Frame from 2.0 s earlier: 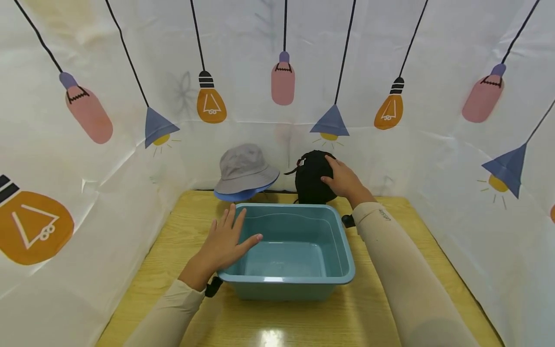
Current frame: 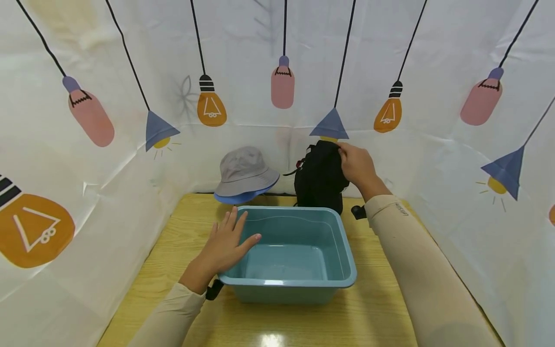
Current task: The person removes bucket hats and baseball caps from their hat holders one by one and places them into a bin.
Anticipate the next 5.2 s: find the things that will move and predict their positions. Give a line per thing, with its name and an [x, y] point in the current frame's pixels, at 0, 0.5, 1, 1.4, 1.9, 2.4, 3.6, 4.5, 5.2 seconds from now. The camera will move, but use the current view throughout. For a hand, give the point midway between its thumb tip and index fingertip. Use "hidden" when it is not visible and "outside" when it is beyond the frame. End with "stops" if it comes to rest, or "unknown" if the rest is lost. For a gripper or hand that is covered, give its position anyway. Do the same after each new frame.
black baseball cap with white letter logo: [324, 173] [326, 170] [329, 171] [339, 168] [351, 171] [350, 167] [331, 176] [318, 191] [309, 208]
right hand: [340, 145] [344, 140] [345, 142] [358, 138] [372, 139] [370, 135] [345, 136] [325, 151] [307, 170]

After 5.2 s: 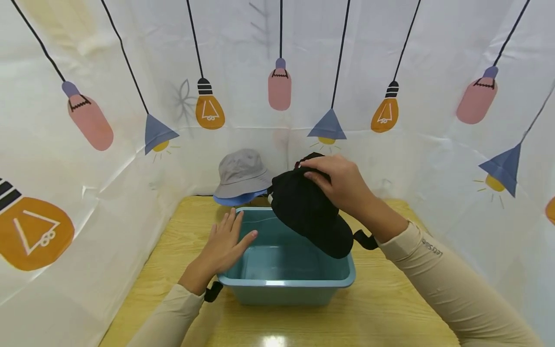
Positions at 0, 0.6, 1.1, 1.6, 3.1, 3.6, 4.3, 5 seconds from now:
black baseball cap with white letter logo: [306, 208] [294, 211] [286, 230] [283, 242] [278, 254] [273, 260] [276, 266] [274, 267]
right hand: [304, 171] [293, 177] [282, 196] [276, 213] [274, 242] [271, 251] [267, 258] [264, 261]

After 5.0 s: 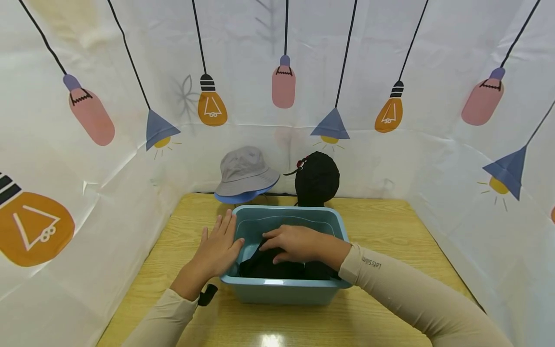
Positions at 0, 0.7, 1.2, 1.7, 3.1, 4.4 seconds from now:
black baseball cap with white letter logo: [276, 267] [270, 267] [266, 267] [265, 267] [266, 259] [282, 261]
right hand: [266, 260] [263, 268] [258, 274] [259, 271] [263, 281] [269, 266]

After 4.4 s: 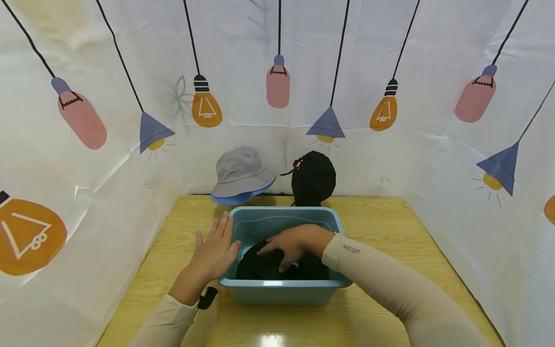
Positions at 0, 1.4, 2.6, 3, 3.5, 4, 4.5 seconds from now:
right hand: [267, 267] [284, 191] [307, 166] [308, 166] [315, 166] [315, 168] [321, 165]

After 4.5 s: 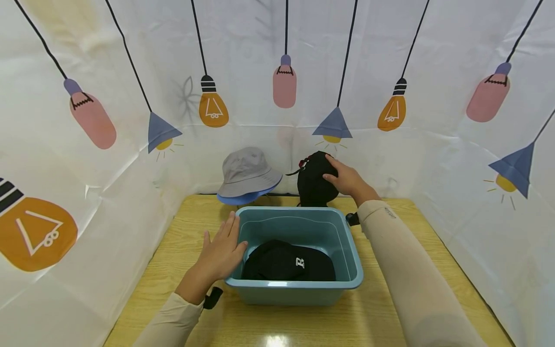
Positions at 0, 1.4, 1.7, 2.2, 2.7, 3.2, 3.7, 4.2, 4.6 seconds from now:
black baseball cap: [317, 177] [319, 177] [321, 175] [321, 176] [315, 177] [317, 173] [323, 168] [328, 163] [331, 161]
right hand: [327, 165] [335, 159] [337, 154] [333, 155] [330, 155] [335, 146] [342, 133] [349, 126] [354, 122]

